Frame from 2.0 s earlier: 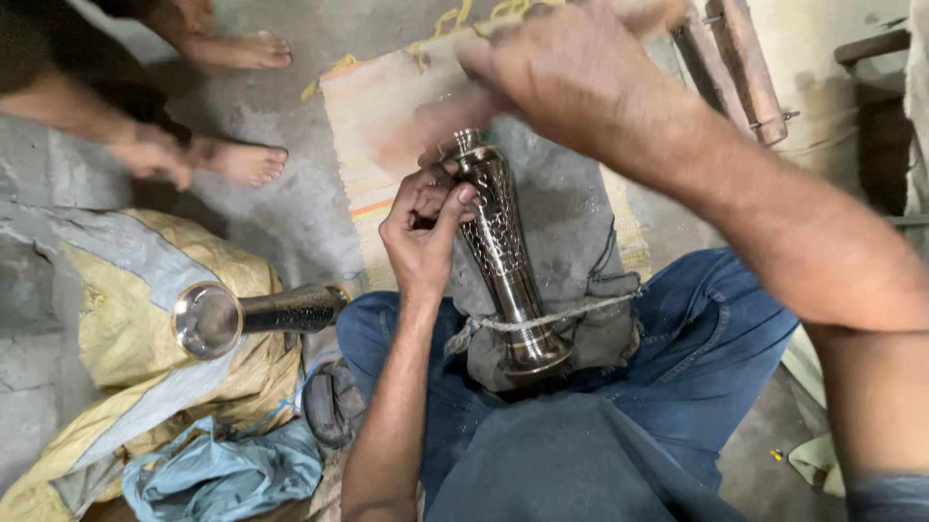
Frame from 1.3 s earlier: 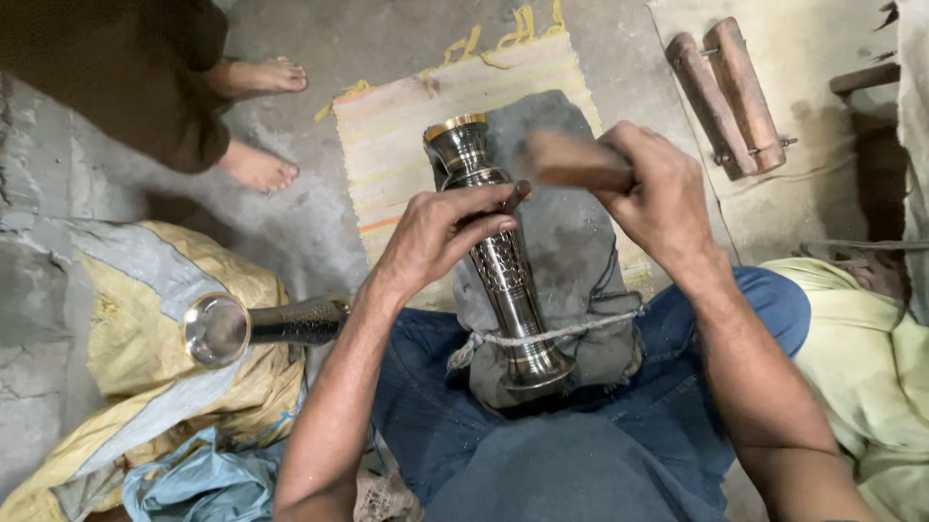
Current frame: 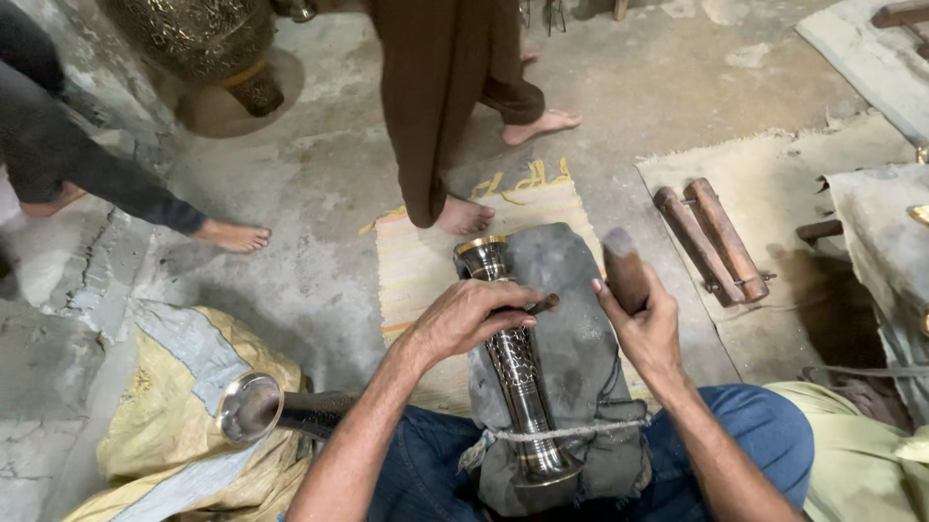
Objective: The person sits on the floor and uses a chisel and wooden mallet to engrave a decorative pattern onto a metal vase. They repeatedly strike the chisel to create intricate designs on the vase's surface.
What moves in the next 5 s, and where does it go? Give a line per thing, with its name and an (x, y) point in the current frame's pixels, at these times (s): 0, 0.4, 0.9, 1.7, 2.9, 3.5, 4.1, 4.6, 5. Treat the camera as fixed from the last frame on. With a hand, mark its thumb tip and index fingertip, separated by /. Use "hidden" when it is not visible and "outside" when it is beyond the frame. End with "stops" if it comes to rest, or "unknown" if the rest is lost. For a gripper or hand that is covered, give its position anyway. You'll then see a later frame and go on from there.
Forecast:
wooden mallet bar: (627, 276) (595, 284) (561, 257) (504, 237) (536, 246) (553, 275) (726, 365) (716, 363) (702, 364)
small metal chisel: (531, 307) (525, 299) (485, 296) (464, 308) (480, 306) (518, 327) (702, 386) (692, 385) (681, 379)
left hand: (532, 326)/(542, 297) (526, 319)/(533, 297) (500, 310)/(491, 287) (480, 313)/(465, 309) (495, 311)/(479, 297) (530, 331)/(522, 311) (598, 519)/(575, 515) (613, 512)/(611, 484) outside/(578, 494)
right hand: (592, 287)/(613, 273) (609, 287)/(617, 272) (562, 272)/(562, 247) (511, 254)/(492, 218) (529, 251)/(507, 221) (541, 317)/(552, 293) (713, 345)/(708, 353) (694, 339)/(687, 350) (679, 338)/(673, 347)

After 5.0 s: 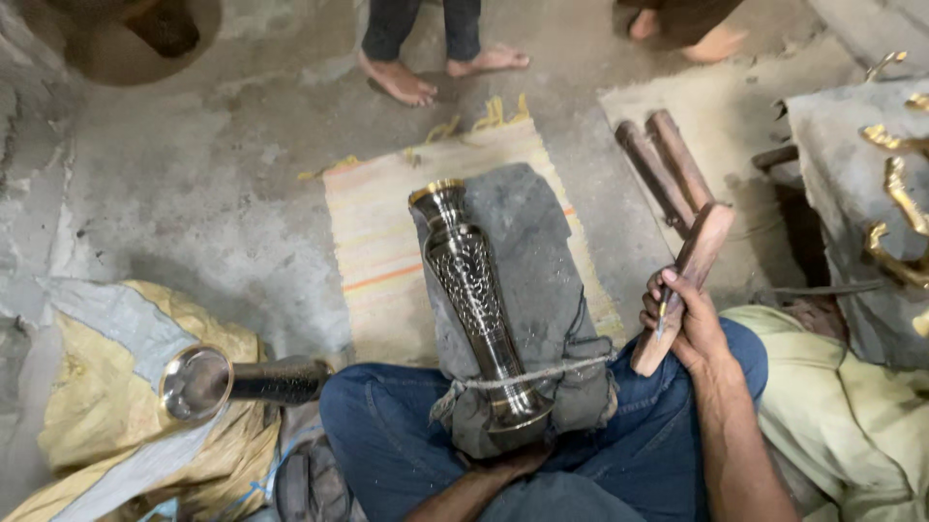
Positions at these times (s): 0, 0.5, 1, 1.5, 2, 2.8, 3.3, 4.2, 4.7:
wooden mallet bar: (685, 287) (681, 293) (671, 295) (654, 302) (542, 283) (548, 214) (589, 235) (510, 171) (495, 166)
small metal chisel: (663, 304) (660, 311) (648, 323) (625, 360) (491, 307) (476, 233) (516, 240) (444, 244) (445, 249)
left hand: (575, 455)/(561, 425) outside/(484, 492) (427, 440)/(381, 396) (468, 501)/(482, 507) (490, 324)/(488, 316) (489, 251)/(480, 217) (510, 260)/(517, 233) (462, 252)/(442, 239) (460, 253)/(439, 252)
right hand: (662, 262)/(655, 272) (658, 270)/(653, 278) (647, 277)/(641, 287) (619, 316)/(617, 305) (520, 315)/(529, 261) (559, 246)/(557, 191) (591, 239)/(602, 218) (514, 183)/(514, 155) (496, 183)/(490, 150)

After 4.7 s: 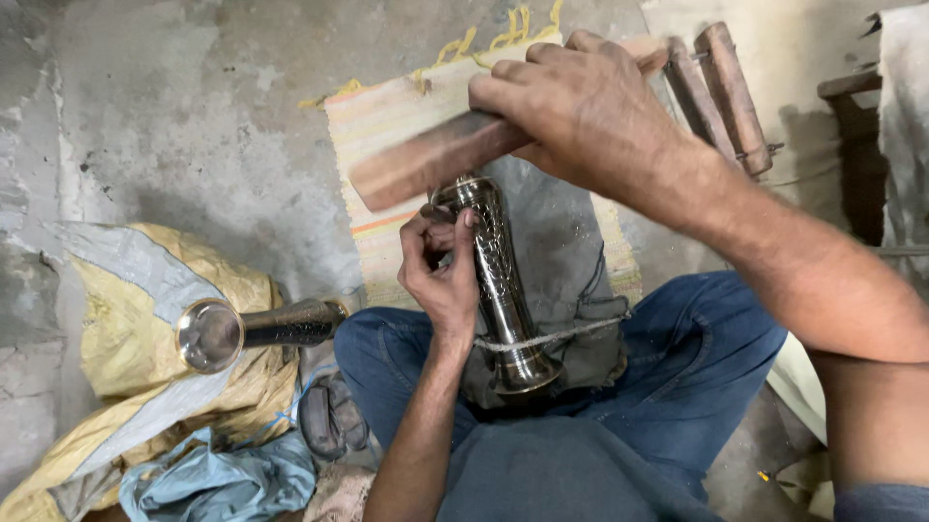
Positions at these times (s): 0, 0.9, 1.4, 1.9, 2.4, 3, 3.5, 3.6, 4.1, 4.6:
wooden mallet bar: (501, 128) (581, 129) (597, 174) (648, 208) (593, 161) (526, 116) (494, 122) (524, 127) (541, 91) (589, 152)
small metal chisel: (447, 212) (497, 180) (516, 180) (541, 211) (505, 175) (452, 199) (437, 209) (446, 219) (464, 183) (487, 182)
left hand: (463, 217)/(440, 215) (509, 205)/(493, 179) (513, 206)/(514, 165) (528, 228)/(548, 202) (506, 206)/(504, 166) (468, 204)/(444, 188) (462, 215)/(438, 211) (462, 213)/(439, 209) (482, 196)/(463, 177) (499, 202)/(481, 173)
right hand: (502, 147)/(495, 108) (581, 158)/(588, 122) (592, 204)/(602, 161) (618, 195)/(649, 192) (602, 184)/(614, 153) (523, 101)/(506, 83) (490, 127)/(484, 89) (507, 115)/(495, 100) (555, 113)/(559, 87) (599, 155)/(599, 134)

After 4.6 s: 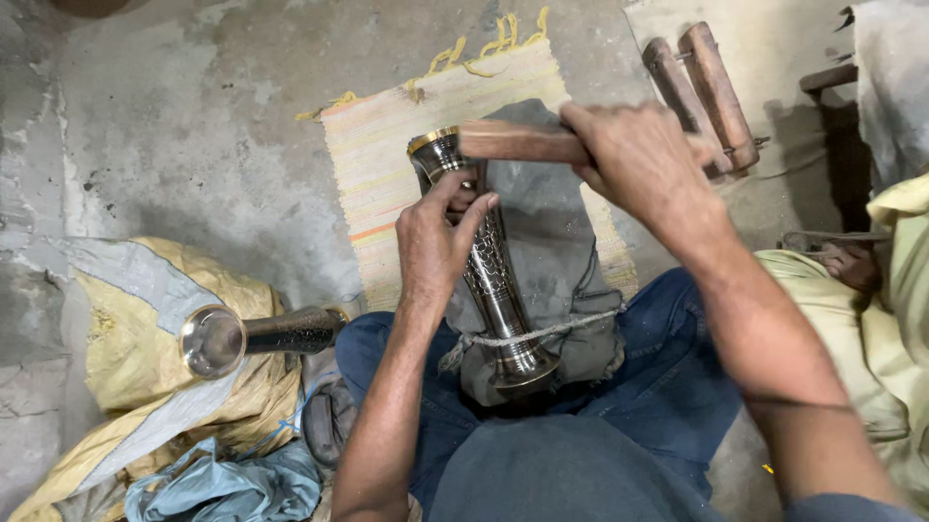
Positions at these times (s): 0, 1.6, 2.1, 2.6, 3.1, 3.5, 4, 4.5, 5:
wooden mallet bar: (573, 146) (643, 384) (643, 384) (683, 247) (573, 172) (572, 161) (539, 115) (452, 99) (453, 114)
small metal chisel: (478, 180) (420, 289) (440, 180) (478, 169) (501, 193) (502, 180) (453, 169) (417, 205) (426, 202)
left hand: (490, 198)/(472, 172) (434, 293)/(421, 280) (455, 190)/(438, 171) (484, 195)/(477, 149) (503, 212)/(519, 176) (499, 205)/(508, 166) (469, 185)/(450, 156) (440, 203)/(418, 204) (445, 202)/(422, 203)
right hand: (585, 150)/(584, 131) outside (609, 383)/(669, 366) (650, 277)/(682, 243) (584, 172)/(602, 159) (597, 170)/(613, 155) (558, 136)/(560, 98) (495, 97)/(475, 80) (465, 127)/(445, 97)

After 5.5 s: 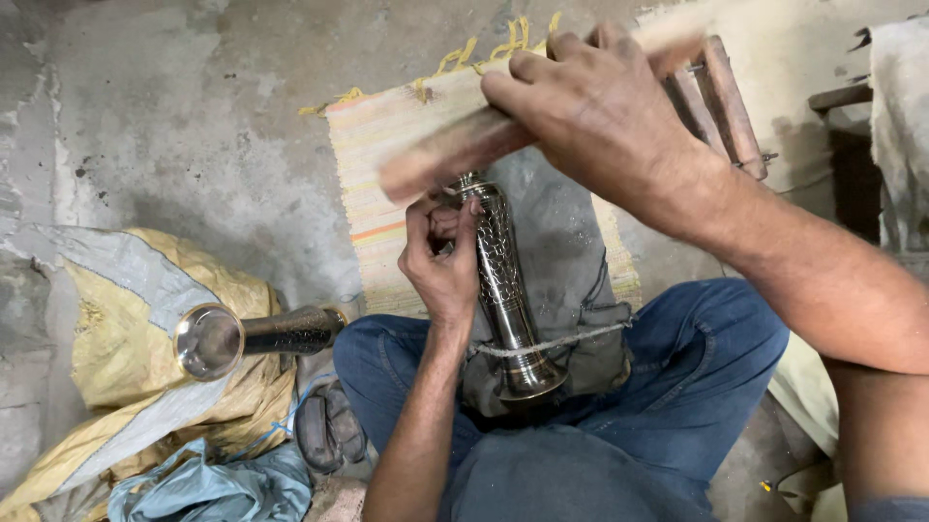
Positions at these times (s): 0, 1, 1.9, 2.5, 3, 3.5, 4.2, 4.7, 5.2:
wooden mallet bar: (523, 123) (570, 197) (613, 232) (630, 194) (635, 188) (578, 136) (529, 111) (601, 149) (588, 225)
small metal chisel: (450, 200) (492, 178) (537, 222) (519, 179) (523, 193) (478, 173) (445, 183) (506, 184) (518, 224)
left hand: (468, 207)/(448, 201) (498, 200)/(490, 161) (521, 240)/(543, 217) (511, 209)/(521, 171) (512, 216)/(526, 182) (485, 194)/(473, 161) (458, 193)/(435, 175) (502, 212)/(509, 173) (503, 235)/(522, 207)
right hand: (526, 124)/(517, 95) (580, 223)/(581, 184) (621, 244)/(632, 221) (609, 207)/(633, 186) (611, 207)/(627, 190) (567, 145)/(573, 112) (521, 120)/(520, 86) (602, 175)/(611, 156) (605, 205)/(617, 197)

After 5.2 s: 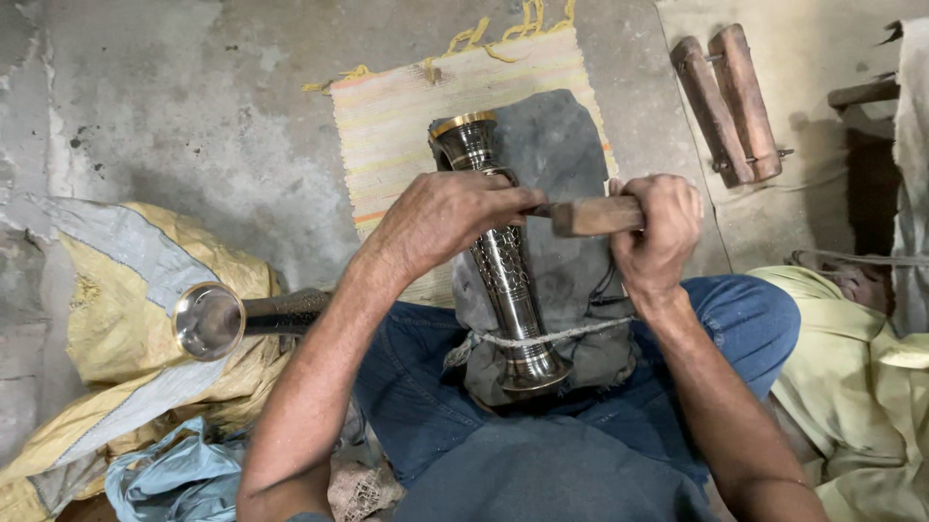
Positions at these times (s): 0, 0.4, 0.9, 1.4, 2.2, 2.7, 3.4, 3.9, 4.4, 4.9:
wooden mallet bar: (610, 216) (602, 189) (631, 142) (604, 143) (525, 70) (540, 69) (598, 144) (586, 141) (582, 130) (571, 119)
small metal chisel: (531, 212) (521, 197) (512, 167) (515, 173) (451, 161) (463, 162) (486, 177) (476, 160) (490, 167) (474, 170)
left hand: (515, 223)/(535, 195) (512, 217)/(529, 191) (504, 198)/(513, 158) (504, 200)/(511, 164) (460, 177)/(446, 147) (469, 186)/(457, 153) (493, 204)/(494, 169) (479, 185)/(481, 147) (487, 196)/(489, 158) (472, 192)/(470, 156)
right hand: (620, 196)/(634, 188) (625, 188)/(634, 167) (613, 161)/(635, 136) (608, 149)/(615, 125) (509, 66)/(507, 55) (548, 101)/(556, 62) (600, 141)/(609, 116) (584, 152)/(591, 117) (593, 131)/(607, 111) (572, 131)/(576, 95)

